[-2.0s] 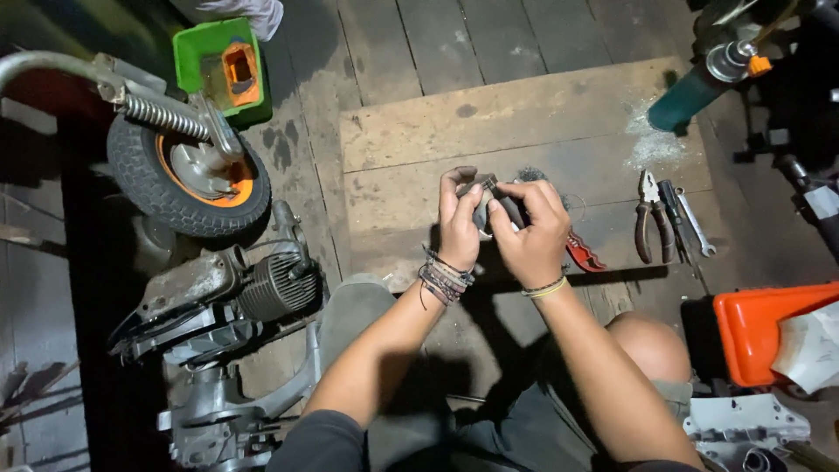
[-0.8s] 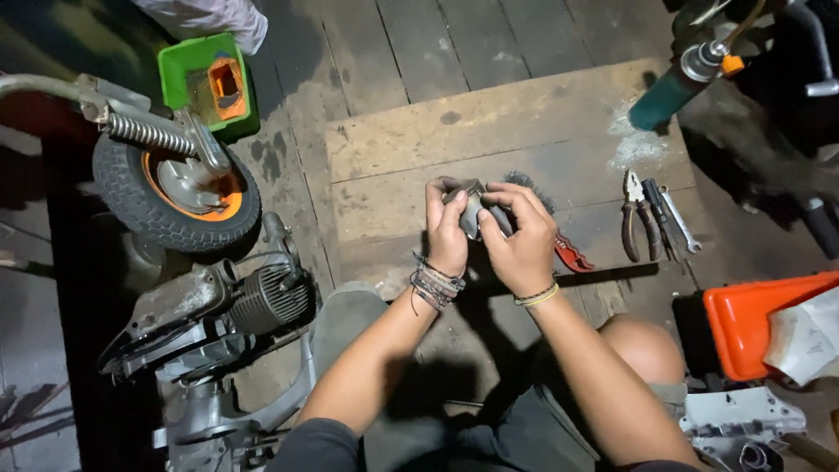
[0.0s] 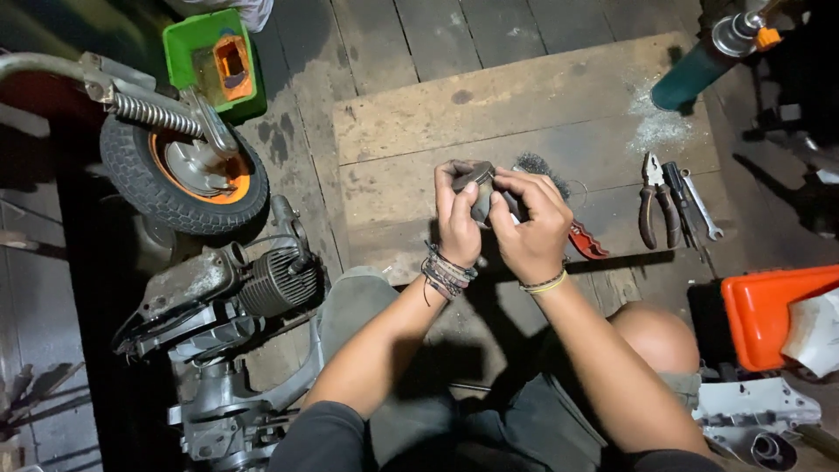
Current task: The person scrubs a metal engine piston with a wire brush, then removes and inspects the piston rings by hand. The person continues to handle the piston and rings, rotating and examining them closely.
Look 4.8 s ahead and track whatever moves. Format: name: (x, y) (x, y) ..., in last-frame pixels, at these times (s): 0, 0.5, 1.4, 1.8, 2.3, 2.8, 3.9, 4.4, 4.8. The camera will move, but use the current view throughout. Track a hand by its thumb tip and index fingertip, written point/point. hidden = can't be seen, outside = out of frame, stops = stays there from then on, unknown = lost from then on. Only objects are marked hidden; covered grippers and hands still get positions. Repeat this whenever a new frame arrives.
left hand: (472, 186)/(471, 171) (471, 187)/(468, 172) (474, 182)/(471, 165) (472, 184)/(471, 169) (470, 181)/(467, 167) (474, 183)/(471, 167) (474, 184)/(474, 168) (476, 179)/(475, 153) (467, 183)/(468, 155)

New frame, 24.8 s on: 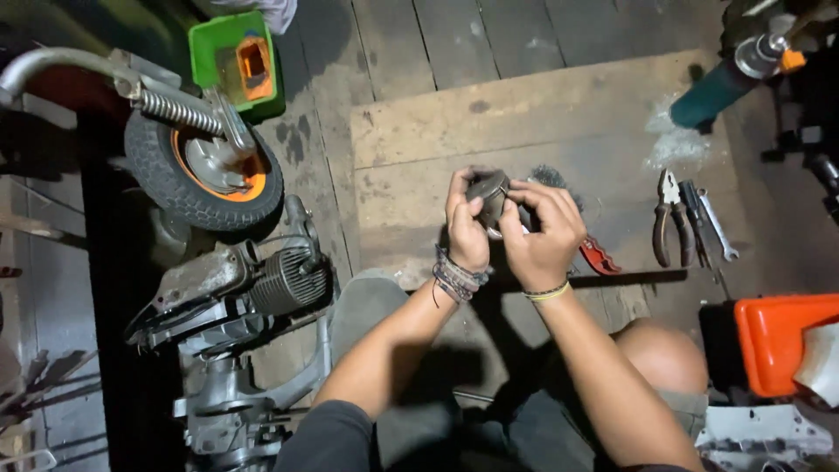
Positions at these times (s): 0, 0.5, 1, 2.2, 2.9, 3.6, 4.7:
left hand: (479, 199)/(485, 167) (488, 188)/(490, 164) (480, 191)/(481, 167) (476, 192)/(479, 174) (489, 198)/(485, 174) (496, 206)/(485, 166) (493, 206)/(487, 172)

